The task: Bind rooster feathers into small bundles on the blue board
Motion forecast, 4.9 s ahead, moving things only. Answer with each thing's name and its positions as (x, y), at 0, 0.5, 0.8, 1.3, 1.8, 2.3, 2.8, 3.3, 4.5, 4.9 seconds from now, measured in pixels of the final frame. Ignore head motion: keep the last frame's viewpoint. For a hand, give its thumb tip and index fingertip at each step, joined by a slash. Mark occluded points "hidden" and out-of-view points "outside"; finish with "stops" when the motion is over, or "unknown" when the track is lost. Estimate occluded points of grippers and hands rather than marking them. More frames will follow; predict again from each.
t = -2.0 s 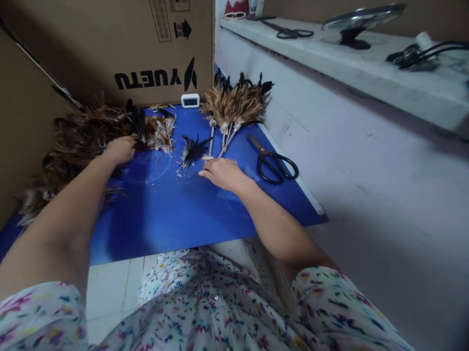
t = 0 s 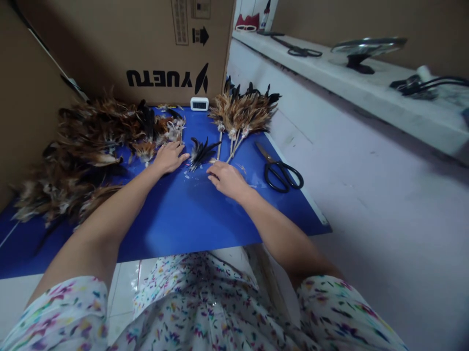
bunch of black feathers: (200, 153) (200, 153) (200, 153) (200, 153) (200, 153) (200, 153) (200, 153) (200, 153) (194, 145) (178, 152)
clump of pale feather scraps: (173, 133) (171, 140) (171, 139) (170, 140) (171, 143) (166, 142) stops
left hand: (187, 154)/(185, 146) (173, 155)/(174, 156) (173, 156)/(171, 156) (167, 151)/(165, 151) (167, 139)/(169, 136) (190, 126)/(192, 123) unknown

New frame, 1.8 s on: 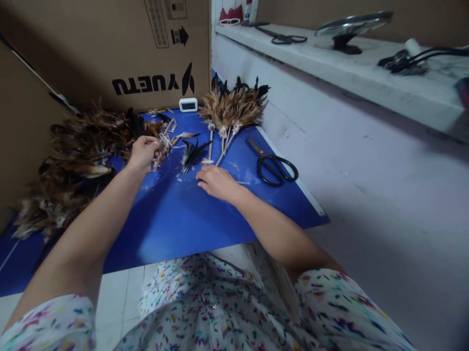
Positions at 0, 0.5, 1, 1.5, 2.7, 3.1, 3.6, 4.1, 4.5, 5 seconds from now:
bunch of black feathers: (192, 155) (192, 155) (192, 155) (192, 155) (184, 148) (167, 157) (165, 160) (172, 161) (175, 164) (177, 163)
left hand: (157, 145)/(158, 141) (179, 129)/(182, 126) unknown
right hand: (200, 183)/(198, 181) (201, 183)/(199, 182) (200, 185)/(198, 184) (200, 186)/(198, 184) (200, 185)/(199, 184) (196, 182)/(193, 181) (171, 180)/(176, 183) (177, 177)/(178, 180) (180, 171)/(182, 166) (182, 170)/(185, 167)

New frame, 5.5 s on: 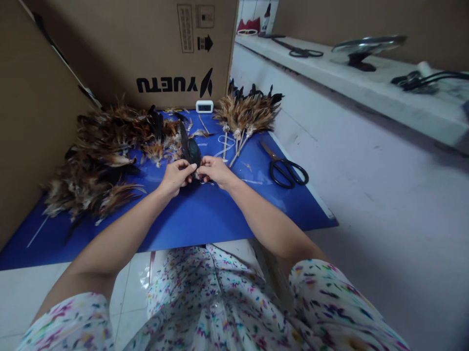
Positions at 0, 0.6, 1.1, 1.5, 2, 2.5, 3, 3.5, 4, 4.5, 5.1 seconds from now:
bunch of black feathers: (191, 151) (190, 154) (196, 147) (196, 147) (205, 145) (213, 141) (211, 144) (179, 134) (156, 128) stops
left hand: (200, 164)/(191, 169) (194, 157)/(188, 163) (197, 162)/(189, 168) (196, 161)/(189, 164) (198, 159)/(190, 164) (202, 162)/(200, 171) (203, 167)/(199, 172) (184, 153)/(183, 159) (164, 148)/(165, 152) stops
right hand: (196, 172)/(199, 169) (201, 160)/(206, 161) (192, 163)/(201, 162) (191, 165)/(198, 163) (192, 164)/(199, 161) (199, 159)/(205, 156) (199, 158)/(204, 158) (163, 190)/(155, 188) (123, 231)/(121, 227) (120, 236)/(118, 233) (113, 253)/(111, 247)

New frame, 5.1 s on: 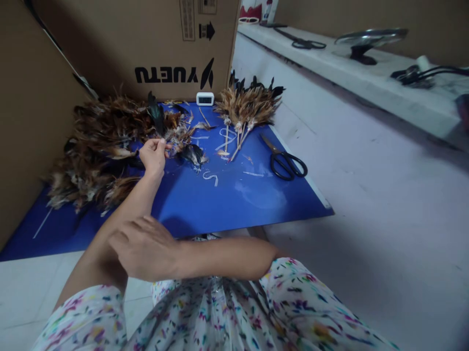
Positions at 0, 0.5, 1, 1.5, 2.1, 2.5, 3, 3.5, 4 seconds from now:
bunch of black feathers: (157, 117) (157, 119) (158, 116) (163, 119) (174, 119) (184, 129) (193, 134) (191, 134) (195, 137)
curved black feather: hidden hidden hidden (195, 153) (199, 137) (216, 132) (213, 133) stops
left hand: (163, 141)/(164, 145) (163, 140)/(164, 145) (163, 140)/(165, 144) (170, 143)/(171, 146) (178, 144)/(177, 148) (189, 147)/(185, 152) (195, 153)/(192, 158) (191, 154)/(189, 156) (194, 155)/(194, 159)
right hand: (122, 242)/(119, 237) (134, 234)/(127, 228) (176, 176)/(168, 169) (207, 155)/(207, 157) (201, 149)/(204, 151) (204, 142)/(206, 140) (198, 144)/(203, 139) stops

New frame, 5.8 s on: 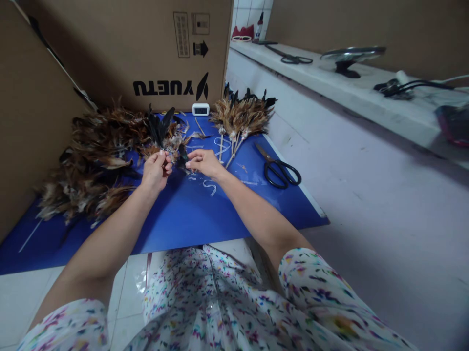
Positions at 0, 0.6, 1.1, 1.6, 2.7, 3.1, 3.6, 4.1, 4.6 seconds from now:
bunch of black feathers: (160, 130) (181, 137) (187, 142) (187, 142) (191, 143) (188, 141) (196, 142) (198, 142) (202, 141)
curved black feather: (183, 155) (198, 133) (202, 137) (202, 137) (202, 138) (200, 135) hidden hidden hidden
left hand: (165, 149)/(167, 155) (184, 155)/(183, 162) (187, 159)/(185, 166) (185, 160)/(185, 166) (188, 158)/(185, 167) (187, 157)/(184, 165) (191, 160)/(186, 169) (193, 161)/(189, 170) (193, 165)/(190, 166)
right hand: (185, 165)/(188, 160) (187, 151)/(195, 154) (184, 152)/(193, 155) (187, 154)/(192, 156) (182, 156)/(191, 158) (199, 144)/(201, 146) (180, 156)/(192, 160) (181, 156)/(195, 161) (183, 153)/(198, 157)

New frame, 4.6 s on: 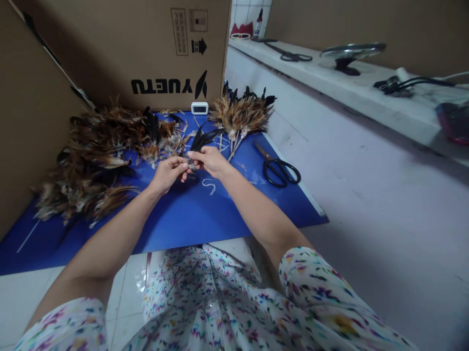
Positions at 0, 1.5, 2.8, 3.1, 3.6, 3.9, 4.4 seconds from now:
bunch of black feathers: (201, 139) (198, 141) (157, 124) (159, 124) (161, 124) (162, 124) (168, 125)
short dark feather: hidden hidden (186, 158) (184, 156) (190, 149) (189, 146) (196, 141)
left hand: (192, 165)/(189, 165) (189, 162)/(189, 167) (166, 148)/(167, 153) (168, 148)/(169, 154) (170, 149)/(171, 155) (171, 150)/(172, 155) (174, 152)/(174, 157)
right hand: (182, 152)/(197, 156) (179, 157)/(190, 161) (195, 163)/(195, 164) (195, 162)/(195, 159) (198, 161)/(194, 154) (196, 161)/(194, 156) (195, 154)/(197, 155)

